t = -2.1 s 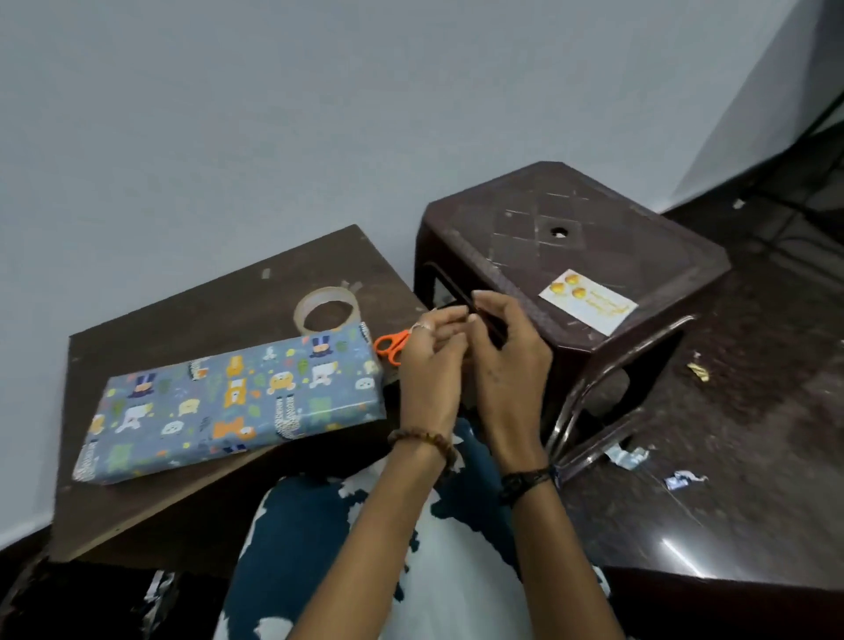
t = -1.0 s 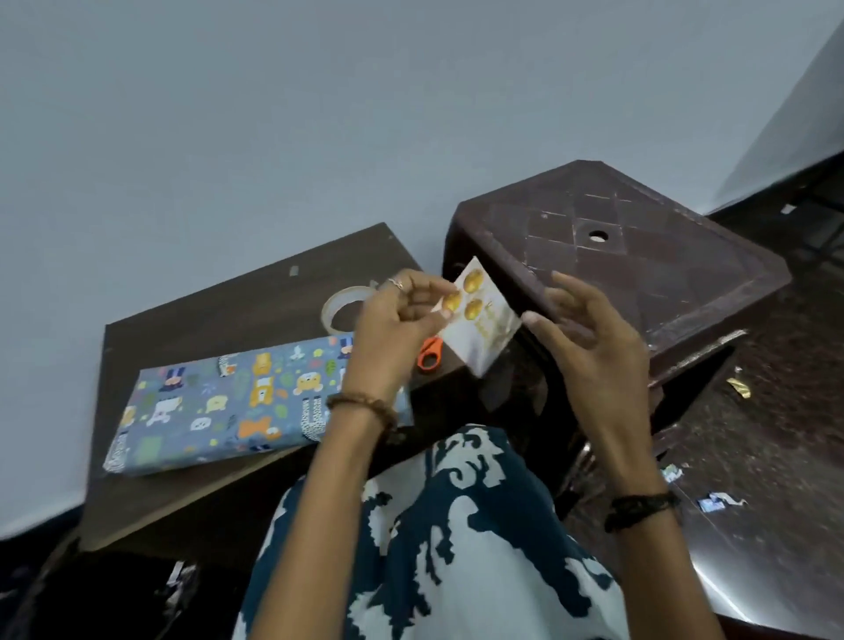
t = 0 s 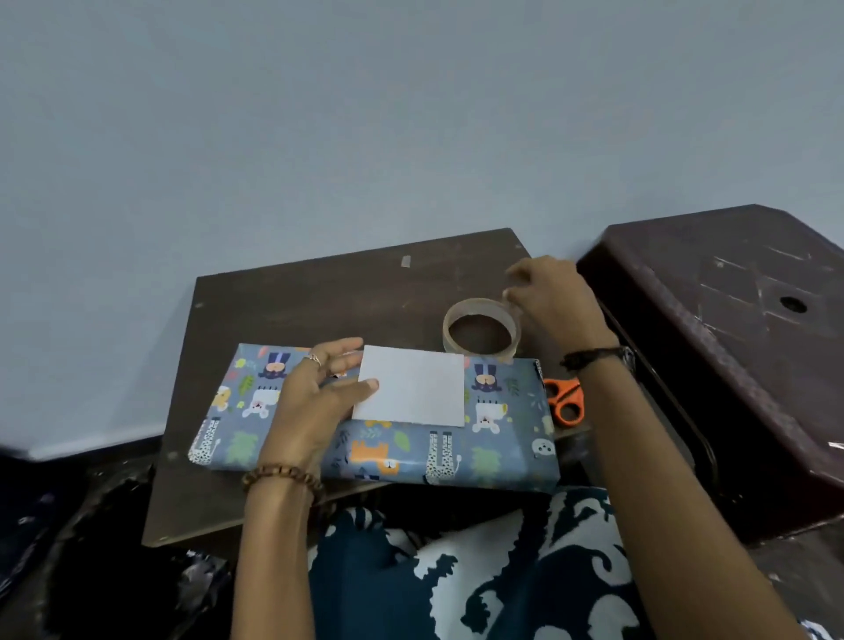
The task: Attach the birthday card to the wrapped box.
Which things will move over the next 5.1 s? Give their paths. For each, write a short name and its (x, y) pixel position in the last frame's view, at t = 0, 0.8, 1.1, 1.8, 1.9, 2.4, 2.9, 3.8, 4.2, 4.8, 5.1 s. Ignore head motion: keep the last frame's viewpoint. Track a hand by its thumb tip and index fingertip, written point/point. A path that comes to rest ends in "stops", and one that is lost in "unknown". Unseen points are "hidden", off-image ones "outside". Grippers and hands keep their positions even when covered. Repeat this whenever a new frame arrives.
white birthday card with gold balloons: (410, 385) (407, 375) (410, 337) (397, 331) (398, 334) (393, 335) (373, 339) (369, 336) (370, 334) (356, 331) (350, 329)
small piece of clear tape: (509, 296) (496, 291) (427, 297) hidden hidden hidden (495, 298) (502, 331) (502, 331) hidden hidden
left hand: (374, 375)/(367, 338) (369, 367)/(359, 334) (368, 343)/(354, 306) (386, 331)/(344, 295) (383, 332)/(342, 298) (381, 332)/(339, 299) (357, 335)/(320, 306) (350, 331)/(313, 308) (351, 330)/(316, 308) (335, 330)/(335, 314) (331, 328)/(330, 315)
right hand: (511, 291)/(508, 280) (507, 282)/(480, 270) (440, 294)/(441, 258) (407, 312)/(421, 263) (453, 283)/(442, 263) (395, 325)/(401, 311) (500, 298)/(503, 298) (519, 297)/(508, 289) (480, 306)/(473, 307) (487, 306)/(474, 295) (493, 312)/(474, 309)

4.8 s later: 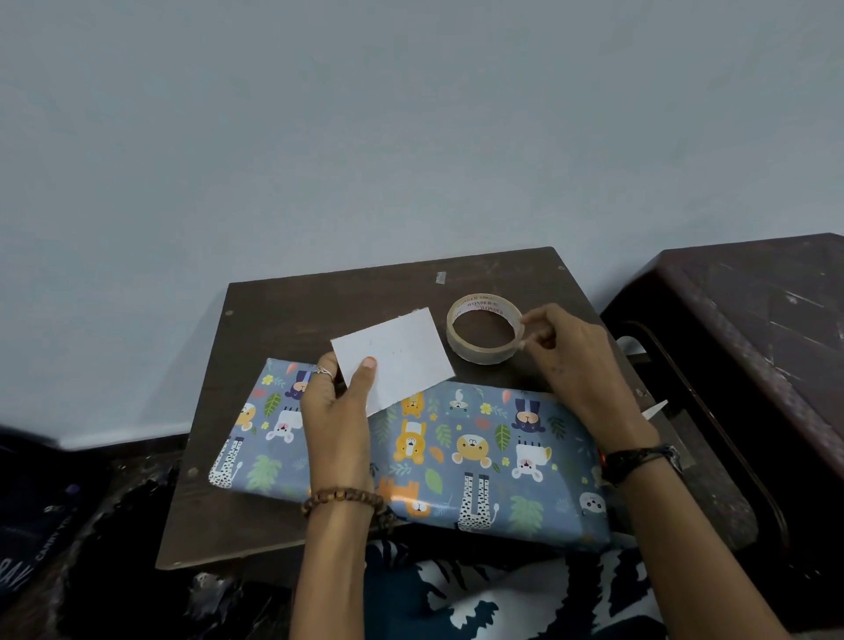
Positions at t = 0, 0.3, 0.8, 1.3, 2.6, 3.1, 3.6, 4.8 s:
white birthday card with gold balloons: (393, 360) (387, 358) (415, 335) (425, 325) (433, 335) (445, 358) (479, 429) (526, 505)
small piece of clear tape: (524, 339) (523, 346) (490, 317) (433, 324) (437, 345) hidden hidden hidden
left hand: (367, 352)/(369, 336) (364, 350)/(364, 338) (404, 344)/(397, 330) (424, 334)/(410, 321) (432, 344)/(428, 322) (392, 323)/(440, 351) (508, 412)/(508, 365) (528, 497)/(553, 385)
right hand: (529, 333)/(515, 320) (535, 340)/(513, 335) (497, 321)/(520, 265) (433, 342)/(459, 264) (437, 349)/(464, 293) (445, 357)/(507, 246) (479, 418)/(487, 265) (495, 432)/(549, 208)

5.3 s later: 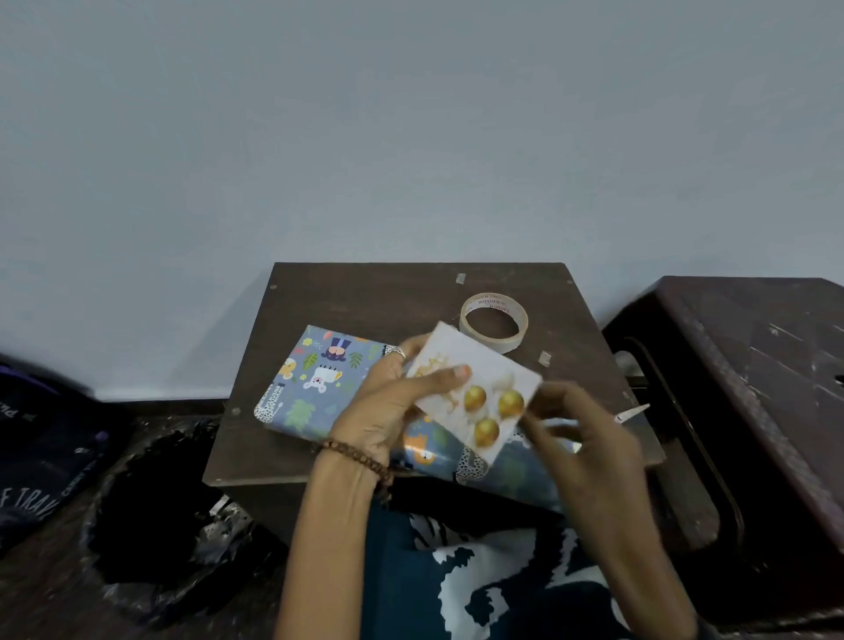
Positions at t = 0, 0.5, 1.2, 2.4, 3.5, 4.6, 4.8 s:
white birthday card with gold balloons: (471, 391) (421, 352) (439, 388) (437, 394) (437, 392) stops
roll of clear tape: (493, 322) (493, 322) (493, 322) (493, 322) (493, 322) (722, 314) (735, 310)
left hand: (481, 384)/(461, 340) (408, 333)/(406, 343) (426, 365)/(407, 344) (394, 367)/(385, 357) (396, 334)/(392, 325) (689, 303)/(686, 292) (673, 303)/(671, 293)
right hand: (501, 418)/(509, 401) (497, 342)/(478, 337) (438, 375)/(457, 323) (459, 377)/(484, 331) (534, 331)/(504, 315) (758, 329)/(761, 327) (757, 320)/(759, 293)

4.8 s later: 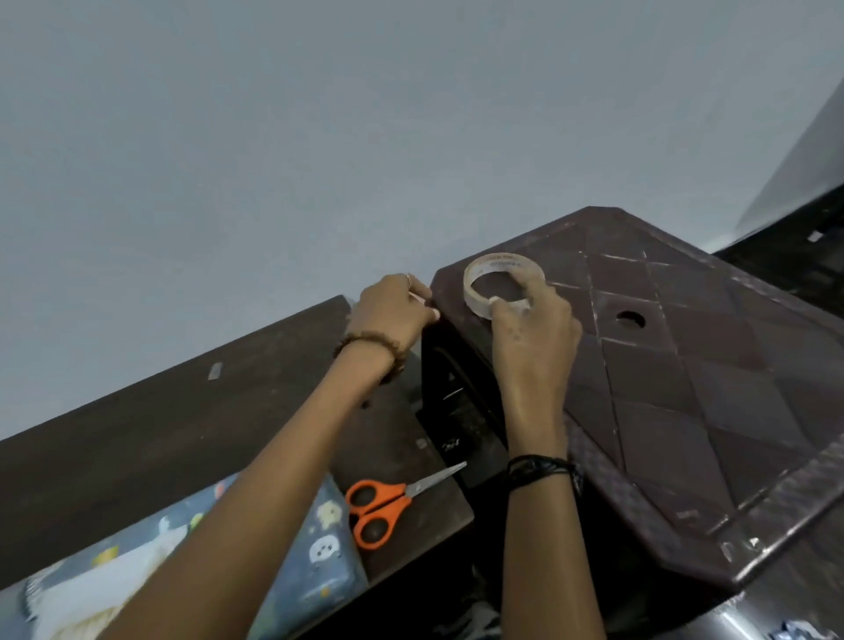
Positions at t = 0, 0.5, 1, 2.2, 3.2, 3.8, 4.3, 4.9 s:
white birthday card with gold balloons: (99, 596) (99, 596) (99, 596) (99, 596) (99, 596) (99, 596) (99, 596) (88, 346)
box wrapped in blue animal-print paper: (139, 587) (139, 587) (139, 587) (139, 587) (139, 587) (139, 587) (146, 615) (104, 357)
orange-handled scissors: (397, 499) (413, 482) (592, 329) (569, 336) stops
small piece of clear tape: (215, 371) (215, 371) (215, 371) (215, 371) (215, 371) (211, 370) (299, 385) (323, 370)
left hand: (434, 309)/(433, 295) (388, 489)/(395, 429) (569, 333)/(572, 320) (165, 440)/(164, 422) (179, 444)/(181, 435) (159, 475)/(163, 454) outside/(218, 470) (175, 407)/(165, 250)
right hand: (504, 302)/(500, 267) (478, 459)/(469, 454) (623, 359)/(622, 341) (217, 367)/(211, 363) (204, 367)/(217, 360) (206, 358)/(220, 362) (306, 379)/(290, 384) (330, 370)/(317, 375)

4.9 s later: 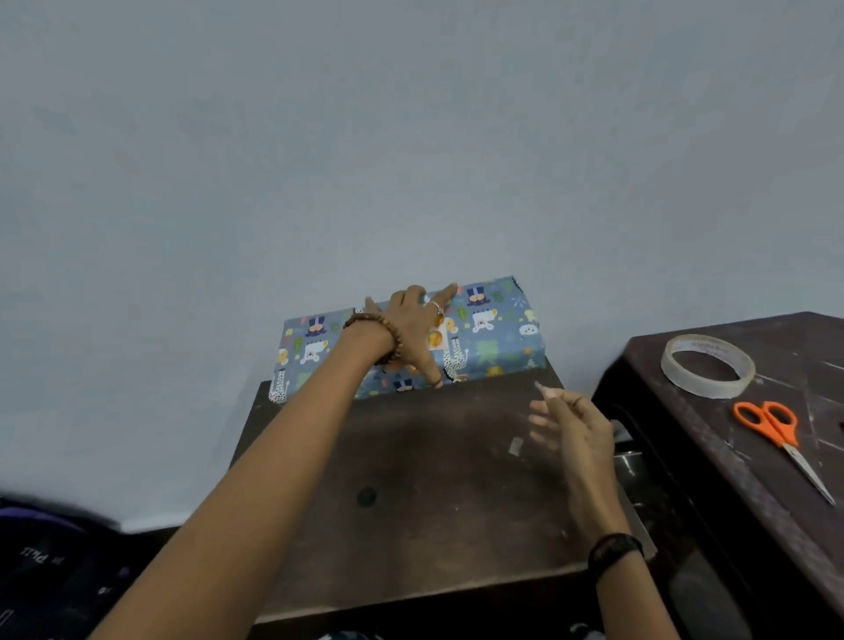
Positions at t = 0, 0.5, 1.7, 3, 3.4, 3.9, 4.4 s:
white birthday card with gold balloons: (411, 330) (391, 386) stops
box wrapped in blue animal-print paper: (406, 339) (391, 399) stops
small piece of clear tape: (516, 446) (516, 446) (437, 441) hidden hidden hidden hidden
small piece of clear tape: (542, 389) (520, 426) (434, 439) hidden hidden hidden hidden
left hand: (443, 384)/(456, 279) (433, 439)/(433, 348) (428, 441)/(432, 433) (399, 430)/(437, 428) (383, 428)/(430, 424) (351, 426)/(411, 420) (288, 453)/(318, 442)
right hand: (547, 391)/(540, 392) (529, 436)/(520, 430) (437, 443)/(425, 446) (402, 450)/(413, 418) (388, 458)/(401, 414) (428, 429)/(433, 400) (309, 460)/(301, 459)

